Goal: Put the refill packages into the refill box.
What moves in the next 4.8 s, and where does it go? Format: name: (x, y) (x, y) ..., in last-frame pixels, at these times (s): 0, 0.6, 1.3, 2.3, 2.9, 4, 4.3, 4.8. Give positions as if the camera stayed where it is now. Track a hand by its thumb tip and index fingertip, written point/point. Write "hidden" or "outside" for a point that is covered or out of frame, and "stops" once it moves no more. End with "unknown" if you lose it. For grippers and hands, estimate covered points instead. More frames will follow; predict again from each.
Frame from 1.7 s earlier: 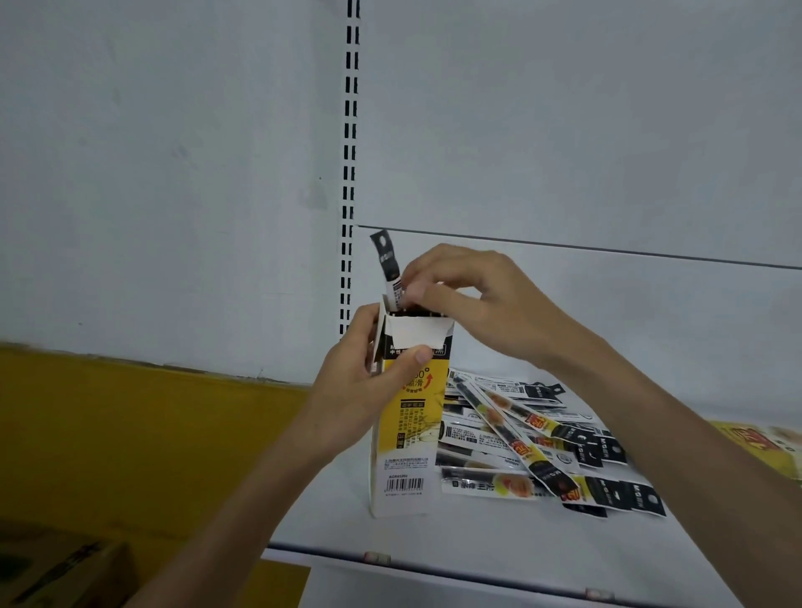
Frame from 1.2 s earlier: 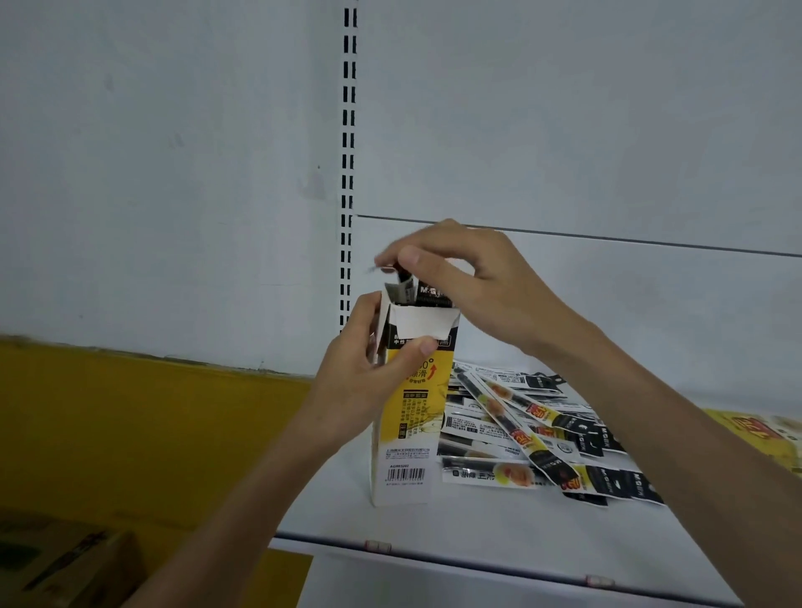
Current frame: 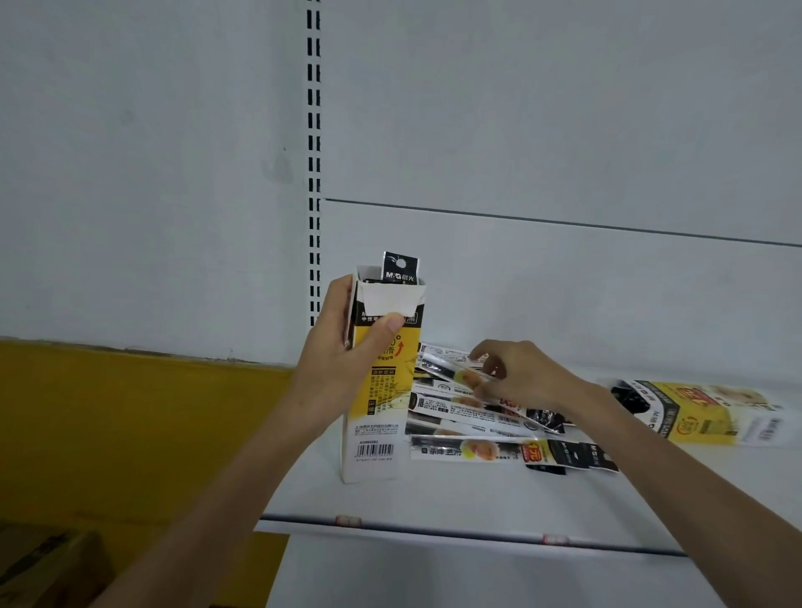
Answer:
bunch of pen refill packages: (486, 391) (494, 345) (511, 130) (398, 128) (362, 220) hidden hidden hidden
bunch of pen refill packages: hidden hidden hidden hidden hidden (484, 419) (494, 379) (500, 347)
left hand: (398, 308)/(389, 284) (389, 284)/(380, 215) (380, 297)/(388, 269) (385, 293)/(384, 294) (379, 296)/(388, 284) (377, 288)/(381, 275) stops
right hand: (465, 389)/(468, 356) (462, 336)/(453, 340) (479, 171)/(462, 188) (394, 173)/(379, 149) (382, 223)/(381, 215) (451, 431)/(451, 406) (475, 387)/(482, 381) (481, 329)/(480, 305)

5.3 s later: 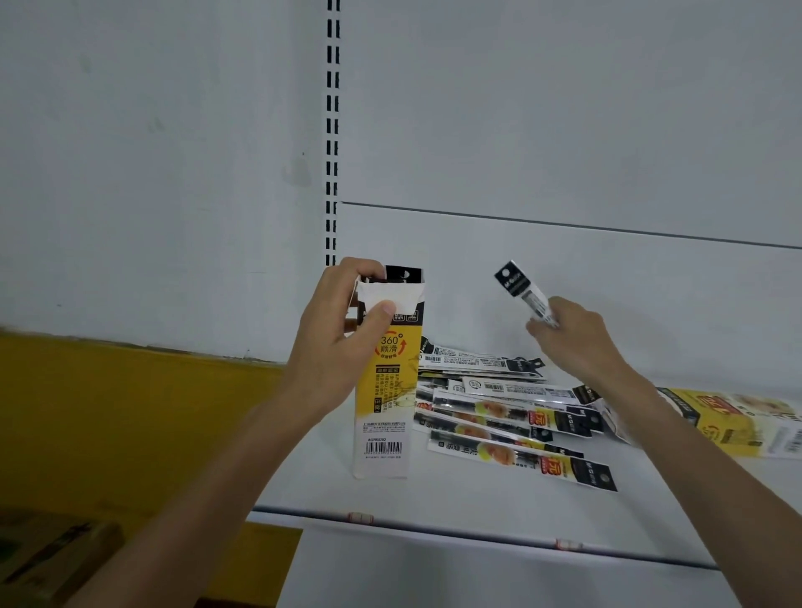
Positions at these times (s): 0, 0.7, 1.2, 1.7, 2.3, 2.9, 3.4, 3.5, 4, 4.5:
bunch of pen refill packages: (564, 336) (515, 294) (527, 159) (429, 181) (448, 210) (422, 233) (417, 245) (414, 247) (394, 276) hidden
left hand: (389, 298)/(395, 276) (393, 292)/(393, 273) (399, 299)/(406, 284) (400, 301)/(402, 297) (401, 294)/(404, 291) (403, 297)/(407, 295) (414, 299)/(401, 226) (412, 302)/(394, 226) (408, 298)/(400, 235) (398, 292)/(413, 271)
right hand: (527, 320)/(531, 322) (498, 298)/(513, 255) (481, 119)/(480, 140) (400, 164)/(394, 201) (407, 255)/(409, 243) (394, 285)/(387, 261) (422, 236)/(414, 215) (423, 239)/(422, 225) (394, 270)/(385, 290) (492, 467)/(474, 430)

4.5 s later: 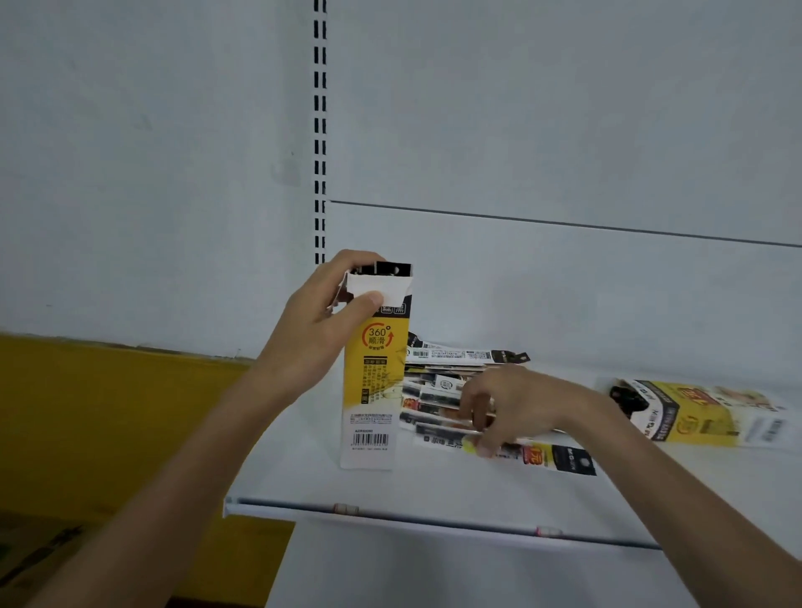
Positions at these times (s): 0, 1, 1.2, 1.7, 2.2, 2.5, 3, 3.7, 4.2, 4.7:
bunch of pen refill packages: (501, 445) (485, 257) (473, 189) (416, 175) (383, 231) (384, 254) hidden hidden hidden hidden
bunch of pen refill packages: hidden (496, 402) (496, 402) (496, 402) (496, 402) (496, 402) (496, 402) (494, 385) (483, 339) (477, 124)
left hand: (380, 287)/(395, 266) (391, 288)/(400, 263) (389, 289)/(397, 274) (390, 289)/(396, 289) (393, 290)/(389, 231) (399, 299)/(372, 218) (391, 296)/(367, 217) (392, 291)/(397, 261) (383, 290)/(382, 251) (386, 292)/(390, 276)
right hand: (477, 459)/(460, 424) (479, 276)/(488, 227) (468, 213)/(459, 233) (395, 227)/(387, 220) (380, 264)/(382, 268) (383, 263)/(386, 270) (359, 257)/(415, 303) (485, 393)/(486, 376) (465, 341)/(482, 309) (470, 139)/(457, 149)

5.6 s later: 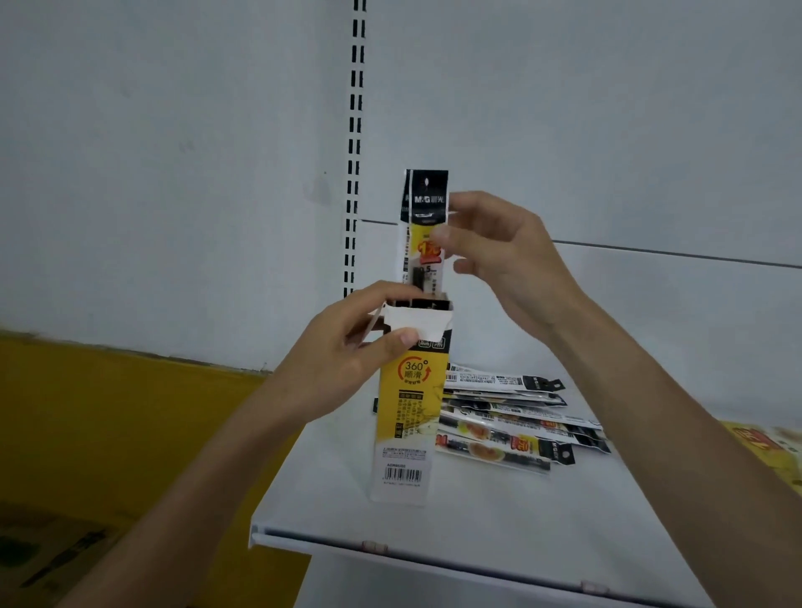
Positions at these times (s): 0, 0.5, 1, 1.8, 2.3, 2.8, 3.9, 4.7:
bunch of pen refill packages: (424, 251) (422, 280) (415, 295) hidden hidden hidden hidden hidden
bunch of pen refill packages: (491, 448) (491, 448) (491, 448) (506, 441) (513, 435) (518, 434) (590, 165) (485, 214)
left hand: (419, 326)/(437, 295) (435, 322)/(409, 222) (422, 315)/(432, 265) (418, 317)/(425, 303) (419, 317)/(426, 303) (422, 313)/(425, 301) (427, 325)/(428, 317) (432, 323)/(433, 318)
right hand: (428, 239)/(428, 217) (424, 262)/(408, 268) (425, 277)/(398, 280) (489, 434)/(498, 432) (500, 416)/(503, 412) (490, 442)/(511, 431) (507, 161)/(499, 173) (434, 261)/(418, 263)

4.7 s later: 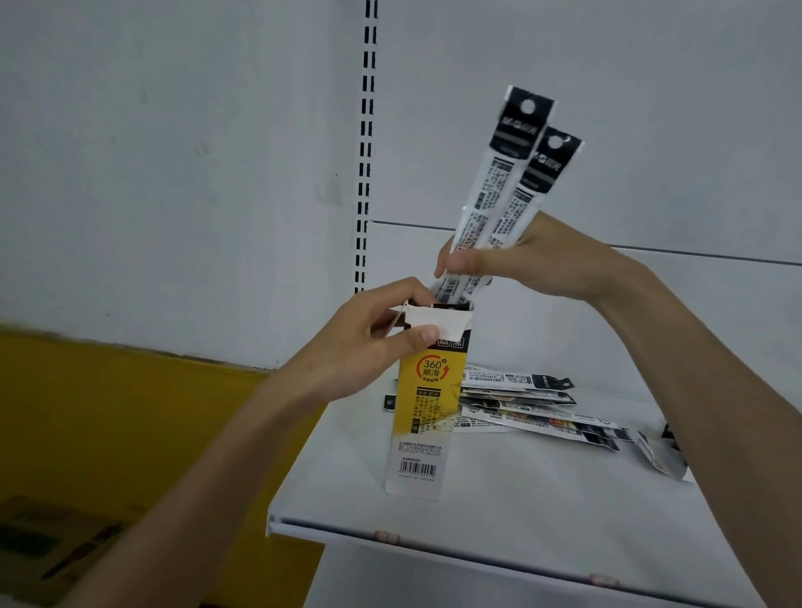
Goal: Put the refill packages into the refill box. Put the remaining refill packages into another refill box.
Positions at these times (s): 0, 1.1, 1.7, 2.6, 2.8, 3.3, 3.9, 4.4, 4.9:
yellow and white refill box: (427, 401) (429, 404) (424, 402) (427, 399) (424, 398) (432, 402) (594, 358) outside (734, 438)
bunch of pen refill packages: (495, 213) (462, 254) (437, 256) (438, 289) (431, 298) hidden hidden hidden hidden
left hand: (443, 320)/(444, 315) (442, 316)/(426, 248) (436, 319)/(417, 255) (435, 325)/(427, 282) (429, 324)/(423, 276) (439, 322)/(433, 279) (586, 295)/(534, 256) (787, 544)/(702, 445) (689, 471)/(665, 435)
right hand: (445, 260)/(429, 262) (431, 274)/(430, 279) (424, 284)/(417, 268) (426, 285)/(421, 297) (442, 258)/(414, 275) (411, 280)/(429, 337) (593, 401)/(586, 348) outside (786, 450)/(754, 401)

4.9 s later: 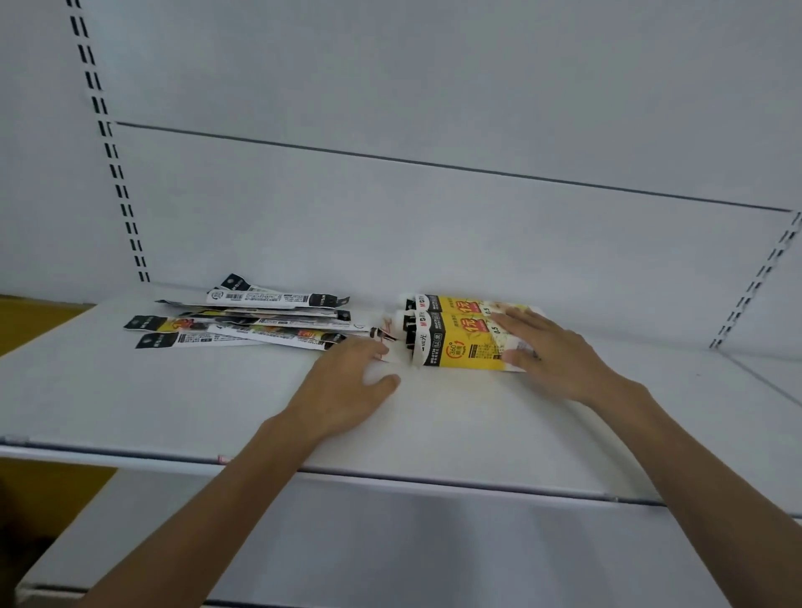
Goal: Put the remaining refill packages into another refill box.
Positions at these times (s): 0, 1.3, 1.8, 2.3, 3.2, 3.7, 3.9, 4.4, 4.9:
yellow and white refill box: (470, 342) (460, 328) (460, 328) (460, 328) (460, 328) (460, 328) (460, 328) hidden hidden
bunch of pen refill packages: (294, 335) (198, 291) (84, 256) (77, 263) (116, 262) (465, 371) (753, 483) outside outside
bunch of pen refill packages: hidden hidden (214, 332) (255, 357) (295, 292) (653, 412) outside outside outside
left hand: (395, 368)/(392, 339) (195, 296)/(193, 300) (100, 252)/(115, 253) (98, 265)/(97, 254) (130, 274)/(151, 258) (468, 373)/(482, 362) (739, 481)/(748, 468) outside outside
right hand: (501, 348)/(492, 308) (232, 273)/(224, 254) (221, 356)/(211, 339) (219, 355)/(250, 344) (258, 283)/(289, 278) (638, 406)/(649, 409) outside outside outside

